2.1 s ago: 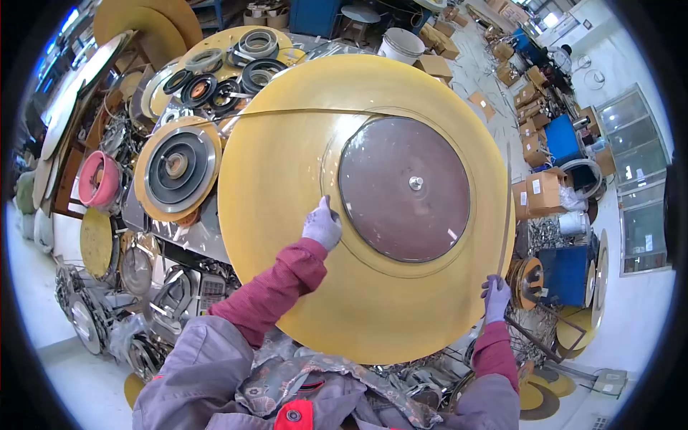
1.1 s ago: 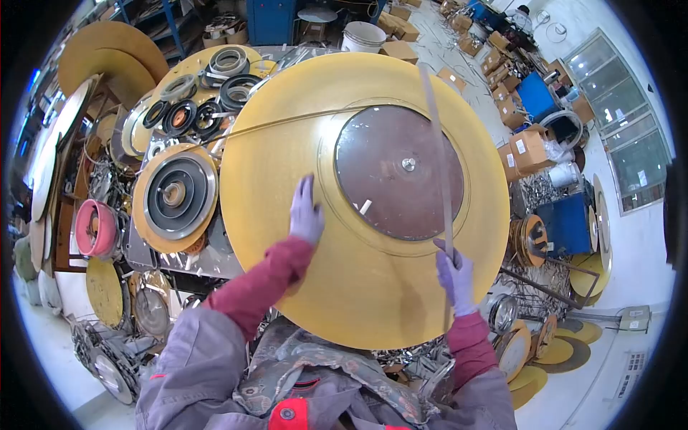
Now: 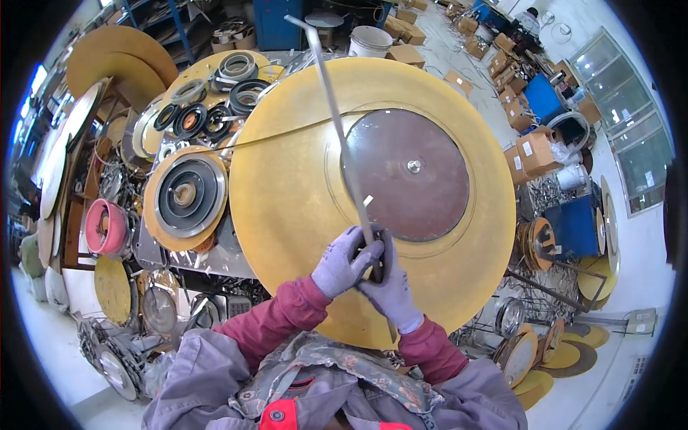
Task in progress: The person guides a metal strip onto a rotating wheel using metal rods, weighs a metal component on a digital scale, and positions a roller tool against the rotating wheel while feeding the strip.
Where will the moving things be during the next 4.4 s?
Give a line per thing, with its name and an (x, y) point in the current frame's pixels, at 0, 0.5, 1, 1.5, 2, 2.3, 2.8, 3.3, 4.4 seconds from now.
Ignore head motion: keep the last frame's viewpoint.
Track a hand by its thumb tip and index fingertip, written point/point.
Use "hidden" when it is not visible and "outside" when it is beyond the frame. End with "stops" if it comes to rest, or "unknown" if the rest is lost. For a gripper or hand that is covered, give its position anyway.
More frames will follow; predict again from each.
L-shaped flat metal bar with dark handle: (344, 145) (416, 146) (418, 157) (397, 149) (384, 150) (364, 159) (260, 259) (248, 267) (236, 276)
left hand: (373, 249)/(375, 228) (347, 252)/(342, 225) (362, 225)/(352, 199) (330, 204)/(327, 182) (308, 281)/(305, 256) (279, 318)/(270, 294) (251, 364)/(239, 354) (209, 383)/(211, 377) unknown
right hand: (358, 276)/(386, 232) (427, 238)/(437, 223) (434, 224)/(438, 209) (407, 207)/(414, 192) (398, 207)/(404, 193) (386, 217)/(390, 201) (334, 306)/(324, 290) (320, 312)/(309, 297) (313, 318)/(302, 302)

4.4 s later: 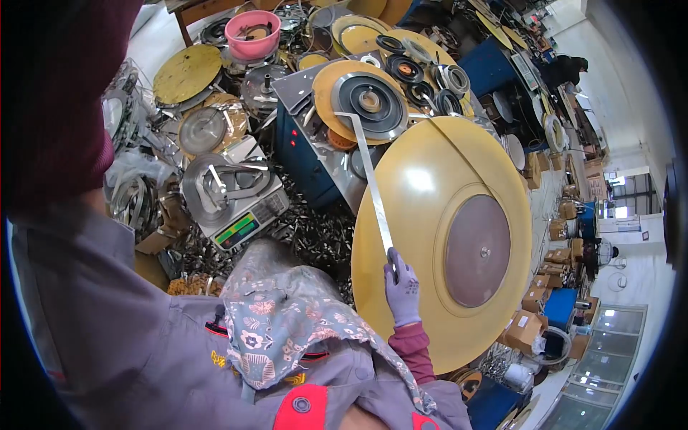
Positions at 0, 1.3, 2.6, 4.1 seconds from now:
left hand: (371, 23)/(386, 3) (372, 283)/(406, 249) outside (292, 110)/(290, 99)

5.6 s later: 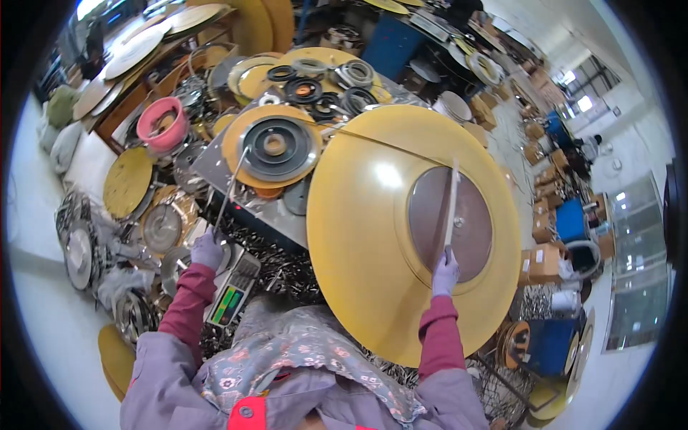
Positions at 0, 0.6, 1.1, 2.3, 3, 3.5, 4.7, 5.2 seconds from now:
L-shaped flat metal bar with dark handle: (451, 210) (447, 203) (372, 216) (433, 311) (446, 319) (462, 300) (506, 300) (466, 344)
thin metal rod with handle: (229, 191) (231, 193) (229, 196) (369, 227) (333, 179) (300, 130) (383, 223) (380, 229)
long thin metal strip: (389, 145) (389, 145) (399, 154) (393, 109) (393, 109) (342, 103) (403, 146) (400, 167)
left hand: (218, 234)/(215, 234) (219, 236)/(215, 237) (218, 239)/(215, 240) (342, 257)/(337, 264) (322, 203)/(322, 207) (292, 147)/(292, 152) (352, 254)/(346, 255) (348, 258)/(344, 259)
right hand: (445, 255)/(449, 250) (446, 252)/(450, 244) (396, 286)/(399, 268) (407, 375)/(416, 367) (421, 379)/(432, 368) (433, 372)/(443, 366) (493, 352)/(504, 341) (472, 416)/(481, 404)

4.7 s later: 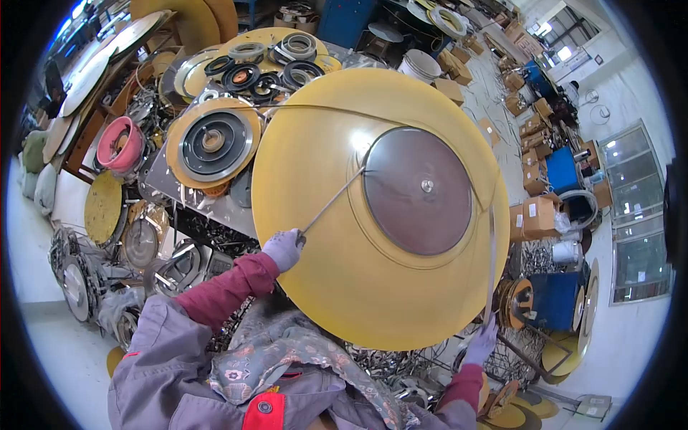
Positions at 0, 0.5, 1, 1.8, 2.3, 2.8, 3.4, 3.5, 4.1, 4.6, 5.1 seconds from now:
L-shaped flat metal bar with dark handle: (492, 269) (448, 325) (432, 163) (516, 285) (463, 324) (405, 269) (413, 161) (409, 159) (407, 166) (447, 325) (391, 227)
thin metal rod with handle: (331, 202) (327, 209) (326, 217) (331, 220) (329, 219) (314, 232) (331, 206) (332, 191) (314, 226) (323, 209) (307, 226)
long thin metal strip: (355, 112) (349, 136) (398, 273) (384, 115) (355, 117) (332, 119) (336, 114) (336, 113) (334, 103) (333, 111) (318, 113)
left hand: (301, 241)/(296, 242) (296, 247)/(294, 248) (300, 256)/(295, 258) (300, 261)/(297, 264) (298, 258)/(297, 261) (284, 277)/(286, 279) (308, 248)/(308, 259) (309, 232)/(306, 243) (286, 273)/(287, 275) (294, 249)/(293, 255) (282, 271)/(281, 274)
right hand: (484, 329)/(495, 316) (460, 404)/(470, 392) (454, 222)/(459, 208) (501, 334)/(512, 326) (461, 399)/(470, 388) (427, 352)/(435, 337) (417, 212)/(419, 202) (412, 208)/(415, 199) (416, 222)/(422, 212) (433, 396)/(444, 386) (402, 310)/(411, 294)

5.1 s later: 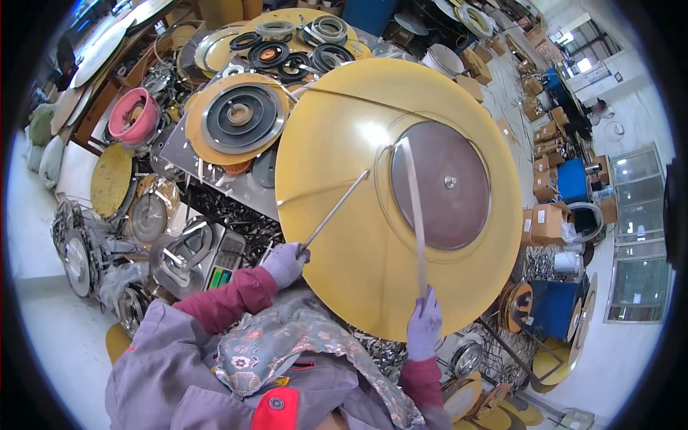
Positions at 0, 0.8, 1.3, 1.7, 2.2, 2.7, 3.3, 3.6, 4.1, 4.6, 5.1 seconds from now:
L-shaped flat metal bar with dark handle: (418, 220) (438, 153) (437, 161) (473, 319) (418, 207) (433, 152) (436, 154) (438, 157) (435, 157) (297, 190) (298, 193)
thin metal rod with handle: (334, 212) (337, 182) (360, 203) (346, 185) (332, 204) (366, 177) (354, 181) (328, 135) (354, 185) (216, 230) (207, 180)
left hand: (306, 256)/(304, 258) (313, 227)/(311, 235) (332, 248)/(332, 255) (312, 226)/(312, 233) (305, 251)/(307, 256) (344, 220)/(343, 230) (324, 218)/(321, 225) (305, 168)/(297, 176) (324, 218)/(319, 223) (217, 282)/(214, 276) (207, 225)/(205, 230)
right hand: (422, 303)/(432, 287) (437, 205)/(442, 195) (437, 215)/(444, 205) (446, 383)/(459, 375) (420, 289)/(432, 275) (432, 203)/(438, 193) (434, 203)/(439, 196) (435, 206)/(439, 197) (437, 210)/(442, 201) (354, 252)/(351, 231) (357, 256)/(352, 235)

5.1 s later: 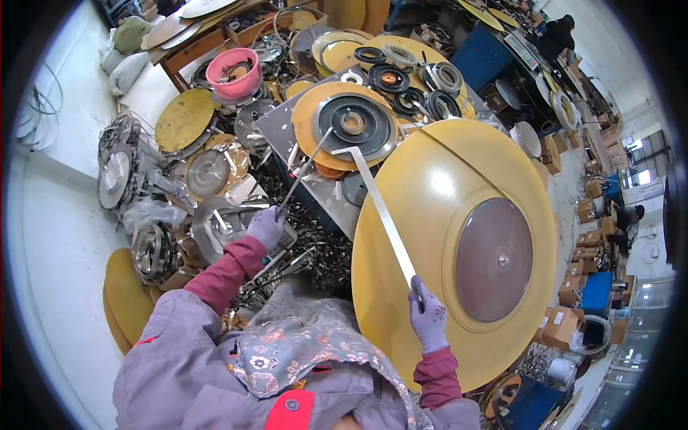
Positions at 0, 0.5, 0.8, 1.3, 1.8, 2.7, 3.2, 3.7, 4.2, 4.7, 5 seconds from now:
L-shaped flat metal bar with dark handle: (387, 223) (395, 230) (392, 228) (408, 203) (419, 207) (422, 201) (368, 218) (471, 256) (510, 310) stops
thin metal rod with handle: (303, 172) (301, 166) (301, 165) (301, 166) (300, 166) (299, 168) (260, 160) (295, 154) (298, 165) stops
left hand: (286, 213)/(279, 216) (278, 209)/(273, 212) (276, 206)/(272, 207) (276, 208)/(271, 210) (277, 206)/(271, 208) (276, 207)/(270, 209) (251, 203)/(247, 204) (302, 174)/(291, 156) (392, 266)/(398, 235) (396, 264)/(399, 235) (394, 268)/(399, 241)
right hand: (415, 298)/(420, 279) (429, 305)/(432, 285) (435, 300)/(436, 282) (417, 276)/(424, 262) (421, 280)/(432, 263) (419, 278)/(432, 261) (393, 297)/(399, 279) (450, 319)/(459, 309) (478, 344)/(486, 341) (474, 346)/(480, 344) (474, 346)/(479, 345)

